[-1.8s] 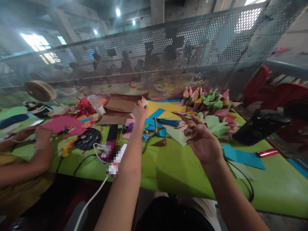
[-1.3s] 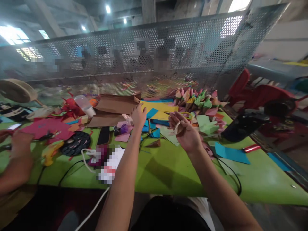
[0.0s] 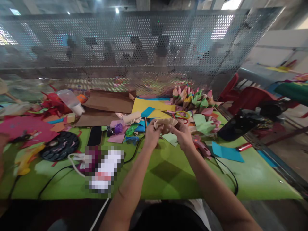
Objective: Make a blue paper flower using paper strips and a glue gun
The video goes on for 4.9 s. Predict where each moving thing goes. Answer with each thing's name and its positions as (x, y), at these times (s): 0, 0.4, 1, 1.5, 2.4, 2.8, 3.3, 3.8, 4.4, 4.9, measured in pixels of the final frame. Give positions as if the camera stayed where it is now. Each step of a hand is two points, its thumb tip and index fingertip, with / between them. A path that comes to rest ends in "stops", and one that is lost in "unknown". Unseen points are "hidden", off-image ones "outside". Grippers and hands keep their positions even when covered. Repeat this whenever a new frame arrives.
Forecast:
torn piece of beige tissue: (165, 124) (165, 123) (167, 123) (174, 119) (160, 130) (158, 137) (160, 135) (157, 133) (153, 133) (153, 132)
brown paper cone: (153, 145) (153, 145) (153, 145) (155, 144) (153, 134) (155, 136) (157, 137) (156, 134) (153, 134) (152, 133)
left hand: (165, 125)/(161, 124) (159, 123)/(160, 122) (159, 122)/(154, 119) (159, 145)/(156, 135) (157, 137)/(155, 130) (158, 140)/(158, 133) (164, 144)/(161, 136) (161, 139)/(159, 134) (159, 138)/(157, 133) (159, 136)/(154, 131)
right hand: (167, 126)/(169, 124) (172, 123)/(174, 122) (181, 118)/(175, 114) (177, 122)/(182, 120) (163, 136)/(156, 134) (159, 141)/(154, 139) (163, 134)/(161, 132) (161, 135)/(158, 130) (159, 141)/(152, 138) (164, 135)/(156, 133)

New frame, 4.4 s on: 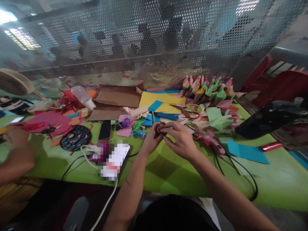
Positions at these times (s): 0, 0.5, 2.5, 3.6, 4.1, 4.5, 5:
right hand: (165, 136)/(158, 133) (170, 131)/(163, 128) (164, 136)/(156, 132) (167, 134)/(160, 133) (167, 133)/(158, 127) (164, 135)/(156, 130) (163, 136)/(156, 131)

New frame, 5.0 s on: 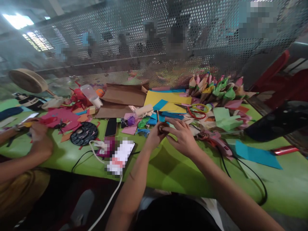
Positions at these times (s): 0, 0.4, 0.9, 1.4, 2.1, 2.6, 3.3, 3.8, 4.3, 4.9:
torn piece of beige tissue: (162, 128) (162, 128) (153, 123) (146, 119) (151, 120) (160, 125) (161, 127) (163, 128) (162, 127) (161, 126)
brown paper cone: (163, 128) (162, 129) (163, 129) (146, 121) (151, 121) (160, 127) (161, 128) (163, 129) (162, 128) (161, 127)
left hand: (171, 132)/(167, 128) (171, 132)/(166, 128) (171, 134)/(167, 127) (154, 120)/(150, 119) (158, 121)/(155, 120) (171, 129)/(167, 128) (173, 133)/(168, 128) (173, 133)/(168, 125) (174, 132)/(168, 127) (172, 130)/(166, 127)
right hand: (168, 134)/(160, 130) (171, 132)/(164, 130) (169, 133)/(163, 129) (172, 124)/(171, 121) (166, 123)/(169, 122) (169, 126)/(173, 124) (170, 127)/(174, 125) (169, 127)/(170, 131) (169, 125)/(173, 131) (170, 126)/(173, 131)

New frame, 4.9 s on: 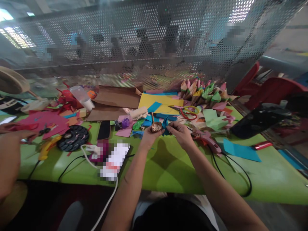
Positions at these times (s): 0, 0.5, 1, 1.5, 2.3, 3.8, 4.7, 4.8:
right hand: (165, 127)/(168, 132) (167, 128)/(169, 131) (168, 130)/(169, 130) (166, 128)/(169, 130) (166, 130)/(169, 123) (166, 128)/(168, 128) (172, 124)/(173, 123) (174, 123)/(174, 121)

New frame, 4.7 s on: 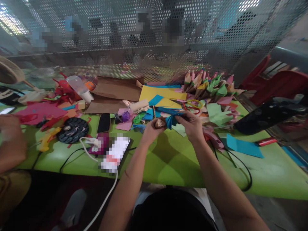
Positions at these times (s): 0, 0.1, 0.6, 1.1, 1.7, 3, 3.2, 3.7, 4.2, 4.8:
brown paper cone: (160, 124) (161, 124) (160, 124) (160, 126) (160, 127) (164, 126) (163, 127) (163, 128) (163, 132) (163, 134)
left hand: (168, 128)/(166, 120) (166, 128)/(165, 120) (160, 129)/(164, 120) (162, 130)/(166, 120) (167, 131)/(167, 121) (167, 124)/(167, 123) (163, 119)/(166, 122) (165, 121)/(165, 123) (164, 120)/(169, 121) (165, 119)/(163, 131)
right hand: (174, 118)/(174, 117) (176, 117)/(176, 115) (173, 120)/(171, 120) (172, 120)/(171, 120) (172, 120)/(172, 119) (166, 126)/(167, 127) (167, 126)/(168, 126) (164, 127)/(171, 128) stops

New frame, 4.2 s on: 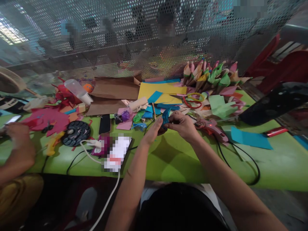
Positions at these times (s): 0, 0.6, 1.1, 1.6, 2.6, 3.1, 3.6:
brown paper cone: (163, 129) (163, 131) (163, 130) (163, 130) (161, 128) (158, 128) (156, 128)
folded blue paper flower: (167, 116) (167, 116) (167, 119) (168, 122) (164, 123) (160, 122) (158, 123)
left hand: (163, 117)/(169, 117) (163, 117)/(163, 128) unknown
right hand: (162, 124)/(169, 125) (162, 123)/(170, 126) (162, 128)/(170, 127) (161, 130)/(164, 131) (159, 131)/(158, 131) (160, 128)/(158, 130) (162, 127)/(158, 130)

